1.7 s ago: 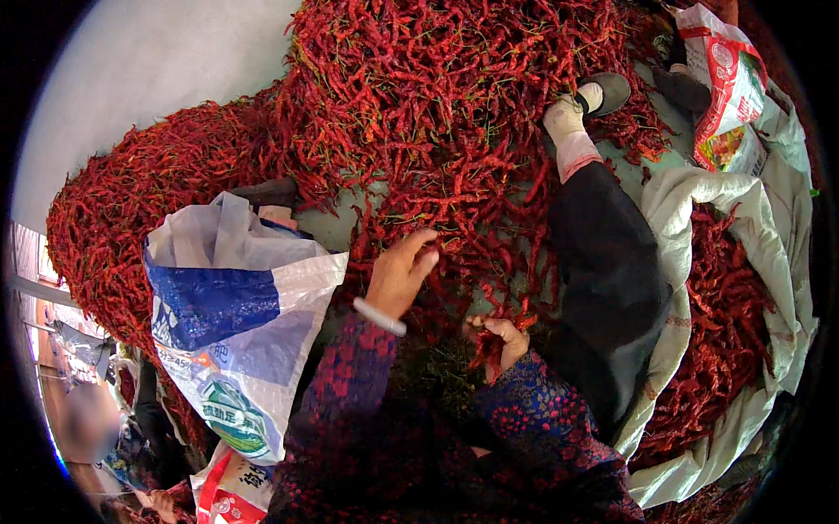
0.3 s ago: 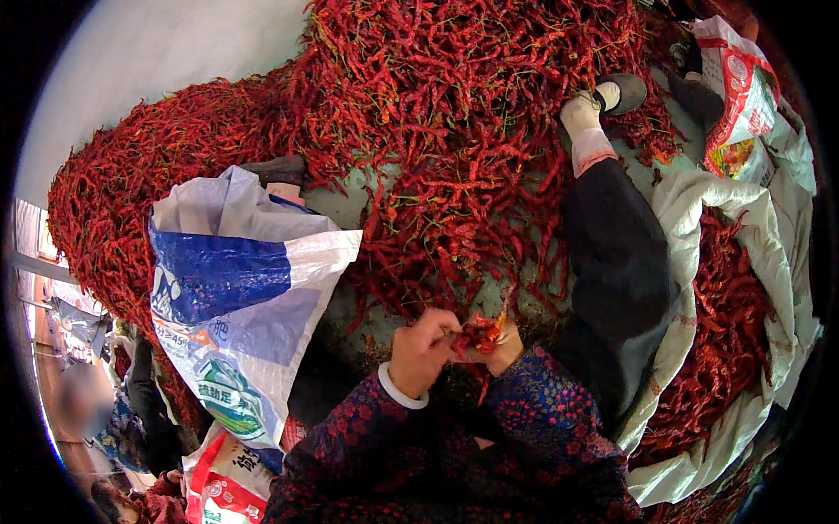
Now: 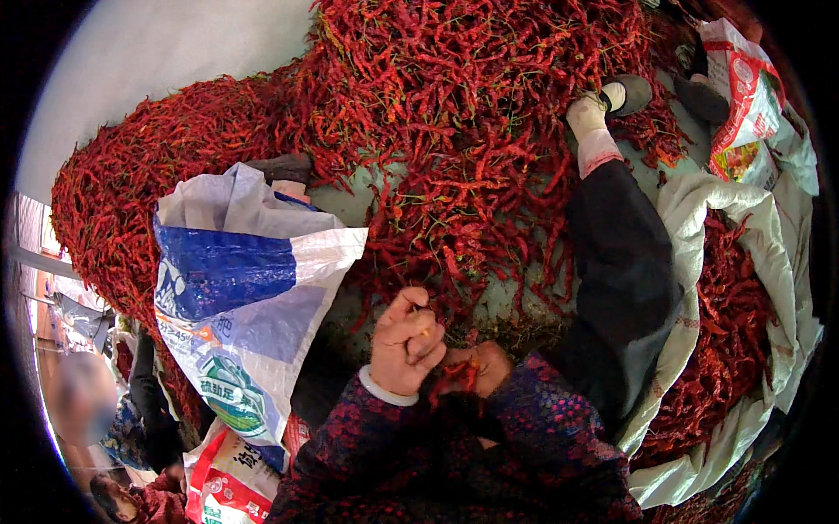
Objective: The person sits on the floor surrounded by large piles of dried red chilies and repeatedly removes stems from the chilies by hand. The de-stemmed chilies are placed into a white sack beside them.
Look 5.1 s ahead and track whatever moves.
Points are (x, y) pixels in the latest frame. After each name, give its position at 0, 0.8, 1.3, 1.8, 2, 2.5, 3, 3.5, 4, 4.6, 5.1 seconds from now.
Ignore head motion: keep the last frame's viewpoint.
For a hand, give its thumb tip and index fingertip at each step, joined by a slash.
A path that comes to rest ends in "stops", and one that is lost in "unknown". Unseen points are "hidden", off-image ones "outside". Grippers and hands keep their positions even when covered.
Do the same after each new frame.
bunch of dried red chilies: (458, 377) (521, 322) (506, 313) (502, 317) (491, 325) (512, 307) (513, 326) (560, 313) (552, 314) (540, 317) (526, 319)
left hand: (436, 331)/(432, 314) (426, 210)/(415, 205) (466, 328)/(463, 314) (469, 336)/(471, 301) (467, 331)/(463, 294) (468, 323)/(464, 296) (423, 307)/(419, 286) (435, 413)/(445, 402) (423, 265)/(414, 256) (399, 298)/(389, 270) (421, 271)/(410, 240)
right hand: (452, 374)/(451, 359) (509, 303)/(505, 325) (475, 318)/(481, 298) (471, 322)/(476, 307) (472, 322)/(482, 311) (479, 311)/(489, 300) (484, 318)/(496, 313) (547, 305)/(555, 306) (539, 308)/(548, 309) (523, 314)/(530, 312) (512, 315)/(519, 314)

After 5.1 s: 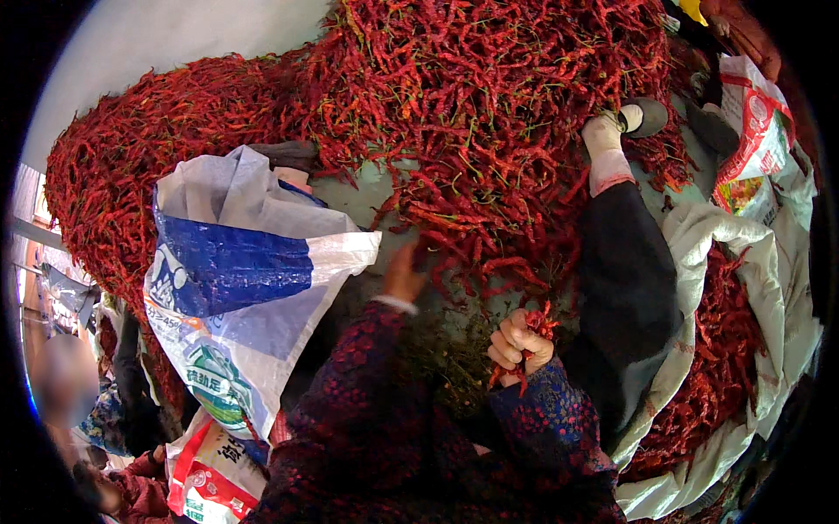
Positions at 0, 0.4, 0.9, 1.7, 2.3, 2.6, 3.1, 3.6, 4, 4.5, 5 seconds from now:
bunch of dried red chilies: (535, 333) (537, 334) (531, 336) (523, 331) (529, 320) (535, 320) (533, 318) (506, 325) (531, 327) (530, 326) (525, 324)
long orange-red chili: hidden hidden (487, 221) (471, 215) (526, 258) (546, 290) (536, 292) (508, 294) (541, 292) (533, 287) (527, 287)
small red chili: hidden hidden hidden hidden hidden hidden hidden hidden hidden (490, 217) (432, 221)
left hand: (428, 273)/(420, 240) (392, 243)/(395, 214) (429, 244)/(439, 220) (430, 223)/(437, 208) (476, 265)/(482, 248) (489, 316)/(503, 284) (492, 324)/(497, 285) (461, 309)/(463, 279) (458, 333)/(468, 315) (469, 225)/(473, 213) (403, 233)/(414, 224)
right hand: (521, 328)/(529, 328) (522, 328)/(526, 335) (514, 332)/(515, 332) (513, 321)/(509, 330) (516, 307)/(513, 293) (513, 307)/(516, 299) (510, 303)/(508, 297) (495, 319)/(493, 311) (518, 315)/(505, 306) (527, 306)/(516, 326) (524, 302)/(512, 319)

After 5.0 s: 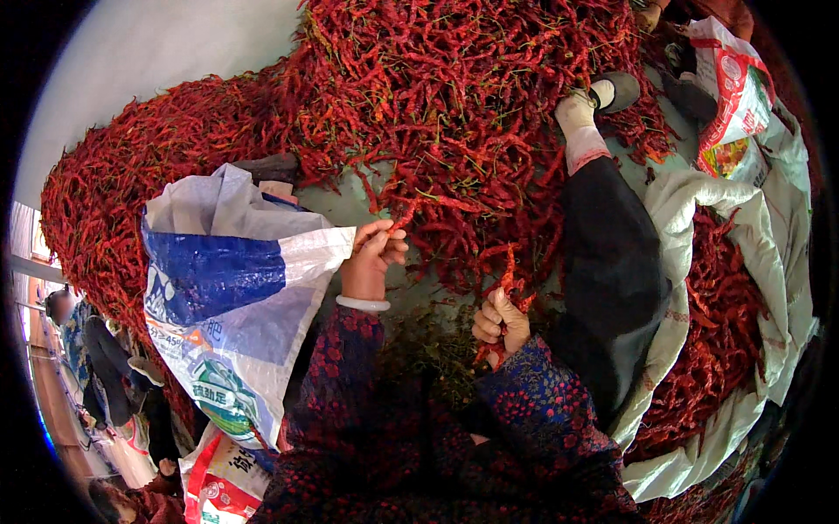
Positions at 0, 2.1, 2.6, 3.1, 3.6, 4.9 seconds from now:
bunch of dried red chilies: (509, 309) (519, 309) (517, 310) (505, 321) (524, 292) (507, 286)
long orange-red chili: (509, 272) (519, 272) (514, 271) (498, 287) (531, 257) (489, 253)
small red chili: (405, 217) (495, 282) (492, 283) (478, 298) hidden hidden
red chili with pale patches: hidden hidden hidden hidden (450, 169) (498, 341)
left hand: (378, 232)/(388, 223) (469, 203)/(487, 189) (458, 141)/(462, 137) (470, 151)/(463, 150) (418, 198)/(431, 197) (471, 291)/(474, 275)
right hand: (505, 287)/(495, 305) (506, 307)/(497, 319) (499, 305)/(499, 333) (488, 320)/(477, 323) (513, 282)/(505, 278) (475, 298)/(480, 286)

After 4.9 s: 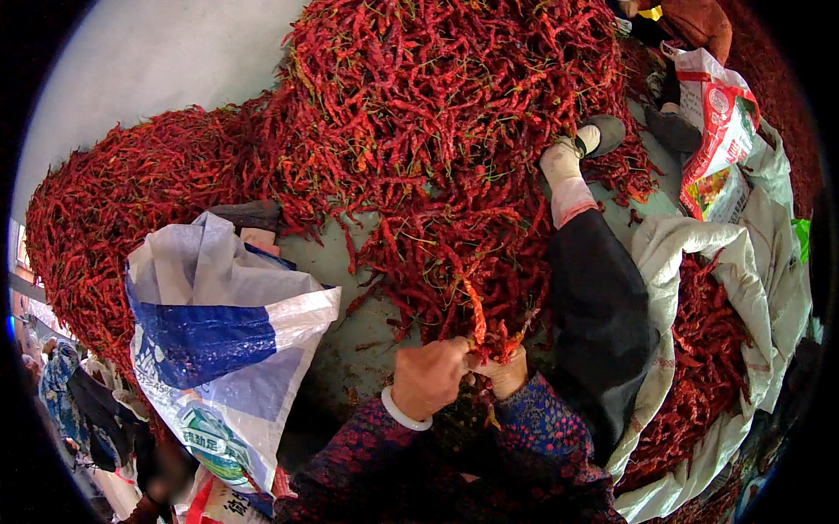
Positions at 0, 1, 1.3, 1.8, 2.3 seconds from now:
bunch of dried red chilies: (496, 346) (523, 352) (527, 346) (510, 340) (502, 354)
long orange-red chili: (477, 314) (522, 313) (527, 306) (519, 300) (502, 312)
mottled orange-brown chili: hidden (401, 187) (423, 173) (496, 306) (469, 324)
left hand: (460, 354)/(463, 340) (408, 195)/(396, 191) (423, 202)/(412, 199) (471, 351)/(485, 310) (460, 364)/(461, 321)
right hand: (464, 358)/(469, 346) (507, 362)/(512, 351) (508, 346)/(509, 350) (491, 338)/(487, 320) (470, 353)/(485, 332)

